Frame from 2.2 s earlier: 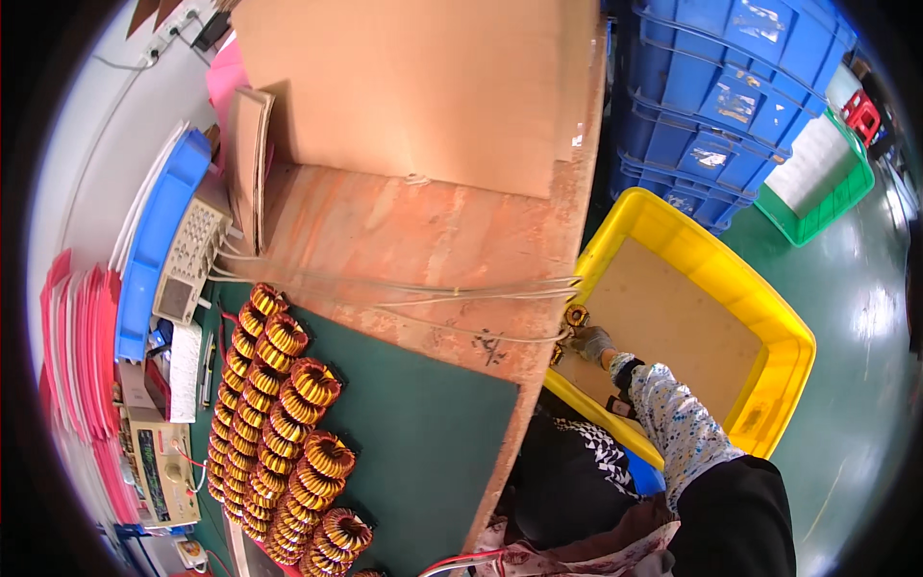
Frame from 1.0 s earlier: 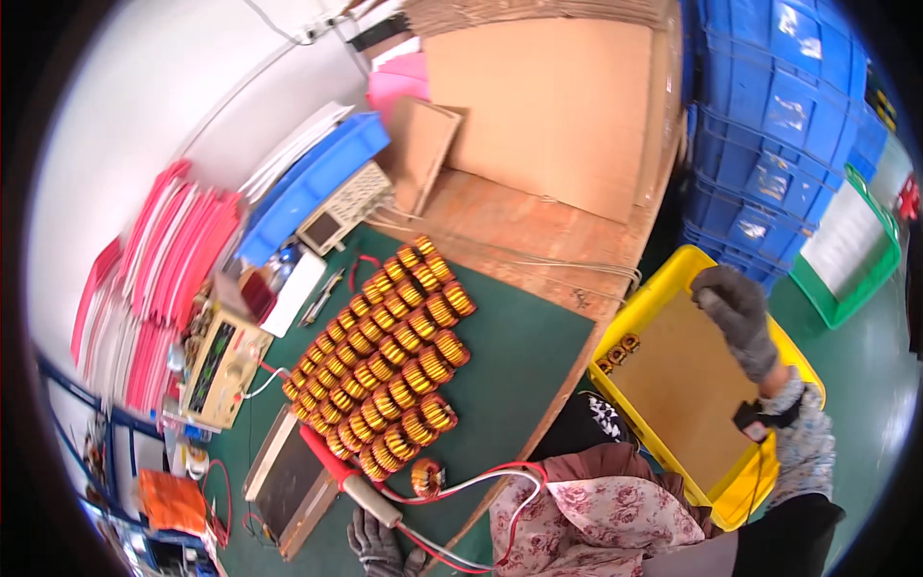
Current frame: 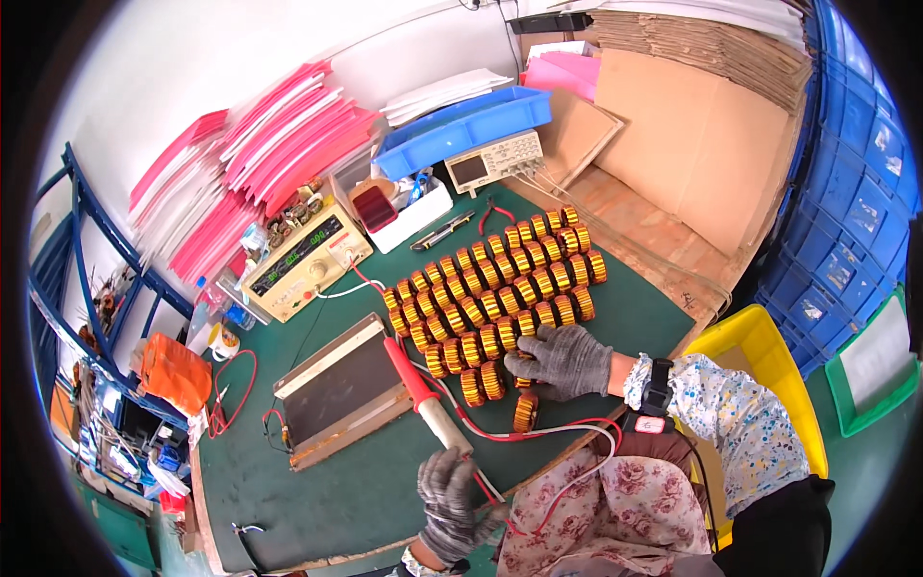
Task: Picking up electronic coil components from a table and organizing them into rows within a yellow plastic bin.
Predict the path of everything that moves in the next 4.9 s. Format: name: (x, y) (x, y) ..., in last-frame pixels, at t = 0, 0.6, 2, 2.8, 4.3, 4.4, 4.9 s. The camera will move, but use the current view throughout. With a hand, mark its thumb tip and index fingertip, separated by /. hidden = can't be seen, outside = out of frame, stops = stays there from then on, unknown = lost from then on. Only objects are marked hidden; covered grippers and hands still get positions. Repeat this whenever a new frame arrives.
group of three copper coils: (525, 371) (690, 336) hidden hidden hidden (715, 352) (715, 352)
copper toroidal coil: (525, 411) hidden hidden hidden (531, 363) (536, 361) (553, 375)
left hand: (510, 504)/(473, 463) (534, 397)/(549, 377) (544, 337)/(545, 321) unknown
right hand: (531, 391)/(510, 360) (710, 300)/(681, 313) (701, 375)/(709, 364) (725, 372)/(731, 368) (734, 326)/(745, 313) (721, 330)/(723, 315) (558, 377)/(552, 352)

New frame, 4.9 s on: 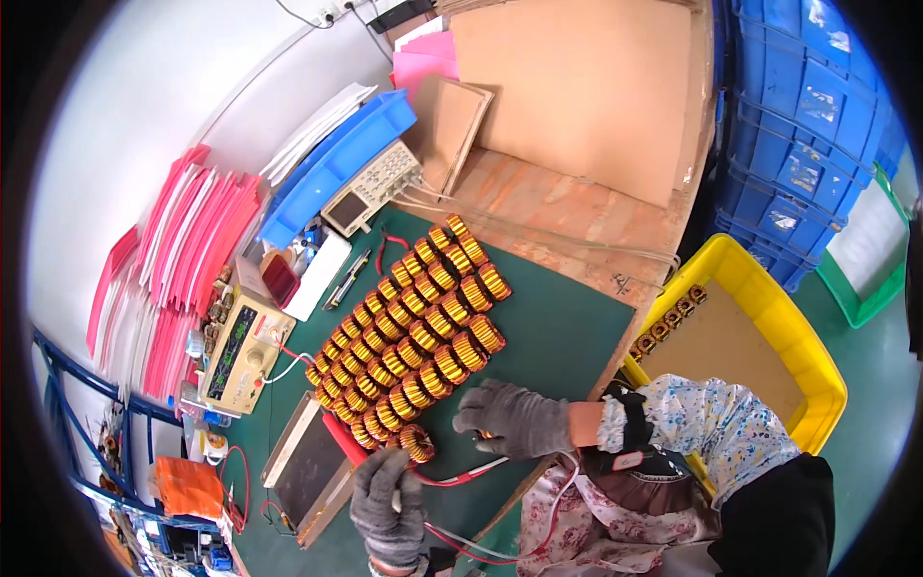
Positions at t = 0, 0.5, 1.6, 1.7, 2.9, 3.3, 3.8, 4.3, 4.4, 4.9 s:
copper toroidal coil: (486, 430) (718, 303) hidden hidden (702, 280) stops
pair of copper coils: (412, 444) (412, 444) (412, 444) (412, 444) (412, 444) (409, 466) (522, 437) (688, 342) (677, 354) (646, 371)
left hand: (409, 478)/(403, 458) (533, 485)/(528, 446) (535, 490)/(532, 447) (534, 492)/(530, 449) (531, 501)/(535, 470) (522, 526)/(528, 506) (513, 527)/(517, 507) (539, 501)/(521, 452) (541, 500)/(523, 452) (529, 492)/(515, 458)
right hand: (482, 443)/(464, 422) (716, 286)/(715, 293) (708, 285)/(716, 284) (698, 288)/(707, 286) (622, 389)/(603, 371) (420, 485)/(390, 463) (517, 411)/(511, 425) (687, 320)/(679, 329) (673, 334)/(668, 342) (642, 363)/(640, 368)

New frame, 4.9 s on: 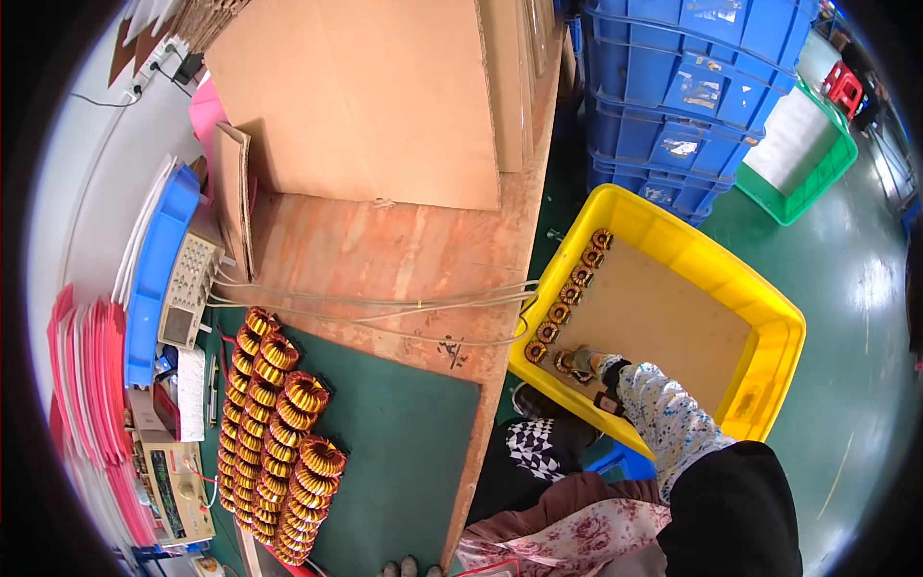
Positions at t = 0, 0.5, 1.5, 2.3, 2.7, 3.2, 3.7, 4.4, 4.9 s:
group of three copper coils: (317, 470) (317, 470) (317, 470) (346, 516) (503, 474) (606, 341) (599, 337) (606, 324) (603, 311)
left hand: outside/(432, 566) outside/(436, 564) outside outside outside outside/(438, 568) stops
right hand: (565, 356)/(565, 360) (575, 342)/(572, 345) (595, 433)/(589, 408) (339, 548)/(319, 522) (481, 445)/(465, 479) (598, 322)/(594, 332) (593, 322)/(596, 332) (604, 311)/(609, 322) (619, 287)/(616, 287)

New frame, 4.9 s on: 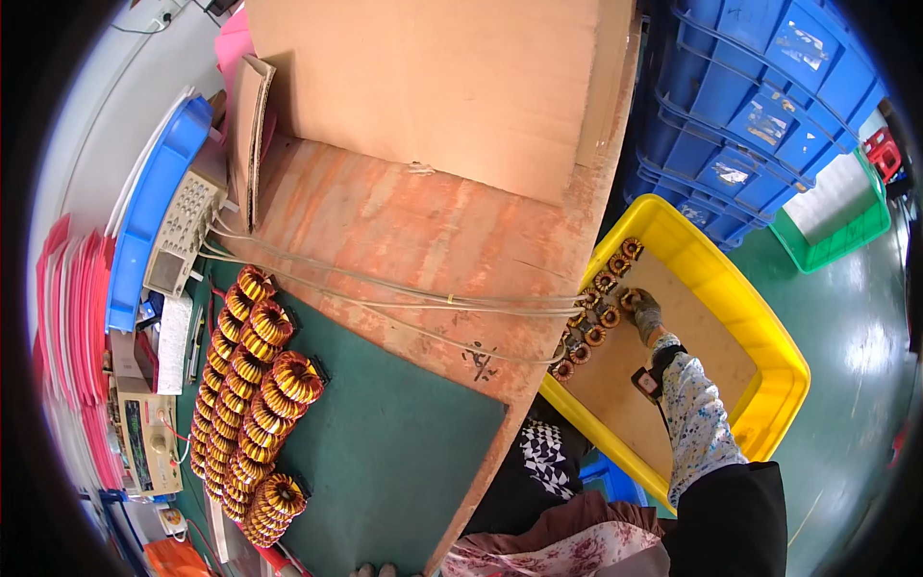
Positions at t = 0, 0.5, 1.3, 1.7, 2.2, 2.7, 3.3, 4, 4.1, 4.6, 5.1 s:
group of three copper coils: (277, 503) (277, 503) (301, 528) (311, 540) (511, 526) (653, 311) (641, 298) (652, 287) (652, 285) (650, 272) (645, 277)
left hand: outside/(416, 572) outside outside outside outside outside/(418, 570) stops
right hand: (634, 294)/(630, 293) (645, 294)/(642, 283) (313, 557)/(267, 529) (314, 562)/(283, 545) (498, 507)/(472, 522) (652, 284)/(644, 297) (643, 278)/(638, 291) (658, 269)/(655, 278) (665, 267)/(657, 277) (659, 278)/(657, 274) (604, 365)/(603, 355)

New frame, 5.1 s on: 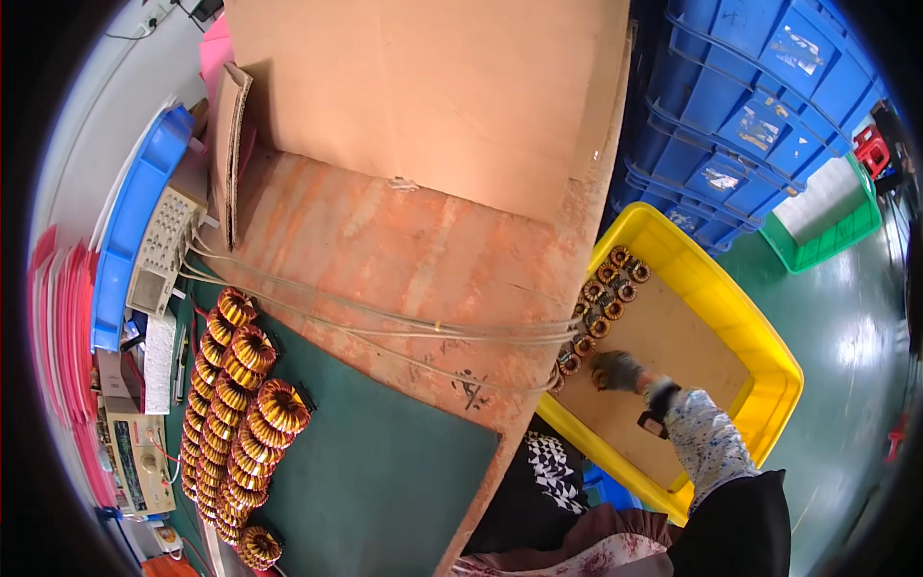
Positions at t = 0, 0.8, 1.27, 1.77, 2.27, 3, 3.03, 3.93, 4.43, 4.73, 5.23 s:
group of three copper coils: (258, 548) (258, 548) (258, 548) (284, 574) outside outside outside (585, 378) (610, 366) (616, 352) (617, 355)
left hand: outside outside outside outside outside outside outside outside/(400, 548) outside/(406, 548) stops
right hand: (598, 375)/(596, 365) (589, 386)/(590, 365) outside outside/(268, 572) outside (553, 550)/(497, 550) (579, 539)/(525, 530) (585, 378)/(589, 358) (603, 362)/(611, 346) (616, 346)/(623, 321) (624, 348)/(625, 323)

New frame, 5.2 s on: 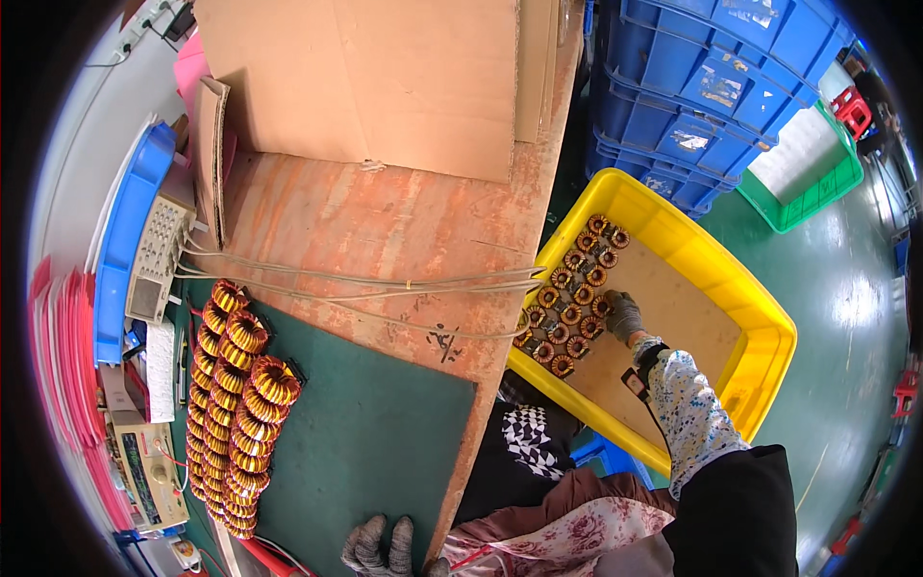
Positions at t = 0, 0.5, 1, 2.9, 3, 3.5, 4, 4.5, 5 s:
group of three copper coils: (268, 395) (268, 395) (268, 395) (268, 395) (268, 395) (297, 429) (414, 463) (641, 287) (625, 290)
left hand: (446, 559)/(404, 522) (448, 562)/(404, 524) (450, 561)/(413, 522) outside/(410, 560) outside/(410, 561) outside/(406, 567) outside/(406, 564) (446, 575)/(398, 538) (447, 563)/(404, 521)
right hand: (609, 317)/(608, 293) (593, 333)/(596, 338) (604, 351)/(611, 354) (564, 495)/(551, 462) (536, 526)/(517, 488) (310, 467)/(265, 434) (376, 436)/(361, 497) (621, 297)/(623, 271) (623, 297)/(619, 276)

